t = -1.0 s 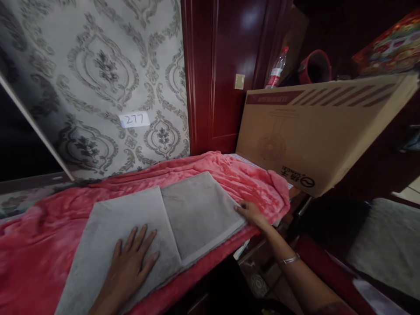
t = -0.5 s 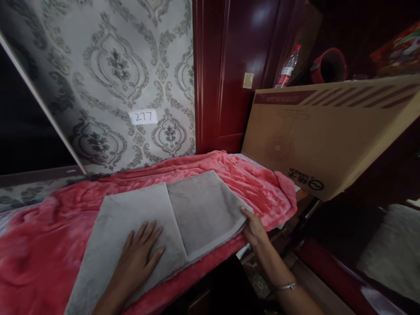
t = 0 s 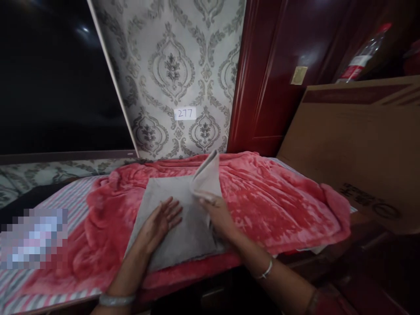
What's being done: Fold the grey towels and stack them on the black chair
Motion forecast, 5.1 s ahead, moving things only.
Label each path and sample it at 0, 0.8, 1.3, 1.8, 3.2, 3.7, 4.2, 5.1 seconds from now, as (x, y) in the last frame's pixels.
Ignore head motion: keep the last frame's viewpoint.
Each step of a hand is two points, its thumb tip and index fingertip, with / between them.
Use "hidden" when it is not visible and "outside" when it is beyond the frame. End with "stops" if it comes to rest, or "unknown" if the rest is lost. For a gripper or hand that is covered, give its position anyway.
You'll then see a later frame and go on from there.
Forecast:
grey towel: (186, 214) (184, 214) (178, 216) (178, 219) stops
left hand: (164, 202)/(176, 199) (170, 184)/(171, 180) (159, 191)/(159, 192) unknown
right hand: (188, 208)/(182, 206) (177, 246)/(161, 231) (154, 258)/(146, 244) (161, 257)/(149, 249) (189, 234)/(185, 217) (181, 231)/(177, 213) (184, 209)/(178, 197) (175, 200)/(165, 193)

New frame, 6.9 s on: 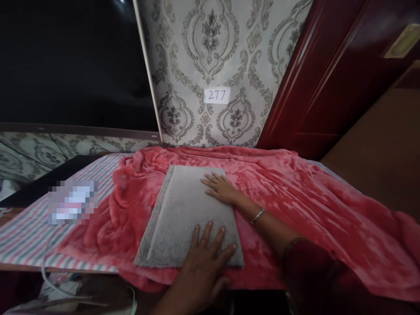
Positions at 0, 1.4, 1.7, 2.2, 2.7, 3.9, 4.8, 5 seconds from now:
left hand: (224, 277)/(239, 247) (187, 259)/(188, 229) (190, 263)/(189, 230) (184, 260)/(186, 229) (195, 212)/(201, 199) (198, 203)/(201, 190) (168, 220)/(167, 203) (165, 224)/(157, 203)
right hand: (204, 192)/(200, 181) (174, 180)/(172, 172) (178, 177)/(176, 171) (183, 208)/(176, 196) (181, 259)/(165, 239) (199, 284)/(184, 262) (244, 253)/(237, 228) (244, 251)/(236, 228)

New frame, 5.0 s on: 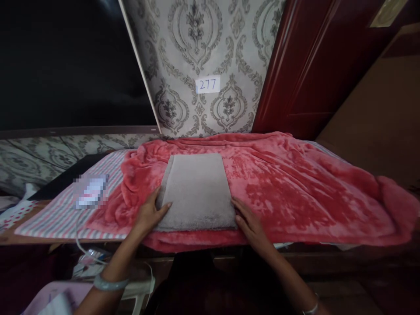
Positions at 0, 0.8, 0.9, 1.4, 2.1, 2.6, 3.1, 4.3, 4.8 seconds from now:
left hand: (169, 202)/(161, 187) (163, 207)/(154, 189) (162, 205)/(154, 189) (152, 204)/(156, 197) (153, 204)/(157, 199) (155, 205)/(154, 195) (189, 212)/(189, 196) (177, 220)/(181, 205) (175, 218)/(179, 202)
right hand: (237, 216)/(230, 201) (219, 219)/(214, 201) (200, 226)/(194, 203) (168, 231)/(162, 200) (171, 215)/(161, 196) (176, 218)/(169, 203) (197, 197)/(193, 184) (173, 172)/(172, 163) (174, 167)/(172, 158)

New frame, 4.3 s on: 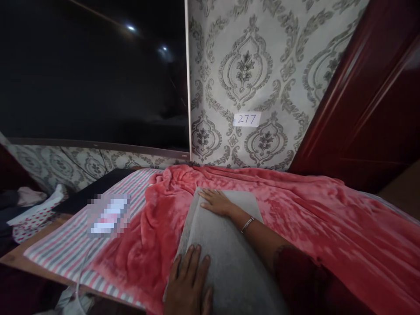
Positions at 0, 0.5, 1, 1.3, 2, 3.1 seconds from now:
left hand: (202, 283)/(210, 259) (201, 281)/(210, 257) (228, 287)/(229, 261) outside/(288, 304) outside/(285, 304) (202, 301)/(211, 278)
right hand: (200, 205)/(198, 192) (201, 199)/(200, 187) (243, 222)/(236, 206) (235, 219)/(230, 204) (234, 204)/(232, 193) (207, 235)/(201, 214)

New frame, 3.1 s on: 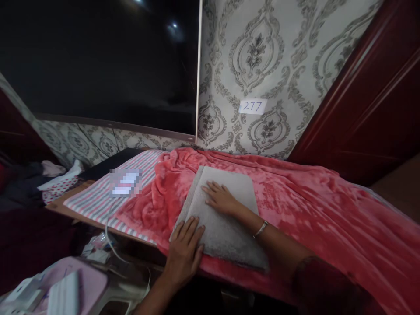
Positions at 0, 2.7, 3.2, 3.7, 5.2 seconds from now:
grey towel: (222, 214) (247, 214) (256, 190) (251, 207) (249, 214)
right hand: (205, 203)/(201, 188) (282, 215)/(273, 203) (295, 189)/(287, 169) (284, 214)/(279, 204) (292, 246)/(282, 225)

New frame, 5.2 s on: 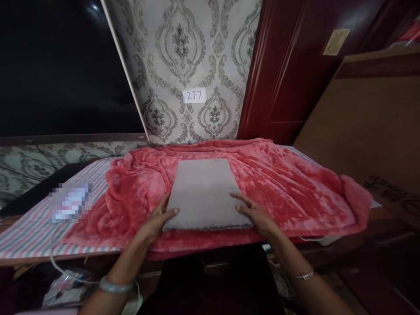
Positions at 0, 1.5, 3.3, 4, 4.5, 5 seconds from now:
left hand: (182, 209)/(175, 191) (184, 165)/(177, 158) (181, 162)/(179, 161) (181, 169)/(175, 163) (181, 177)/(177, 165) (214, 231)/(222, 208)
right hand: (235, 206)/(231, 194) (223, 169)/(227, 161) (224, 168)/(226, 160) (225, 169)/(227, 161) (227, 181)/(229, 167) (204, 188)/(198, 178)

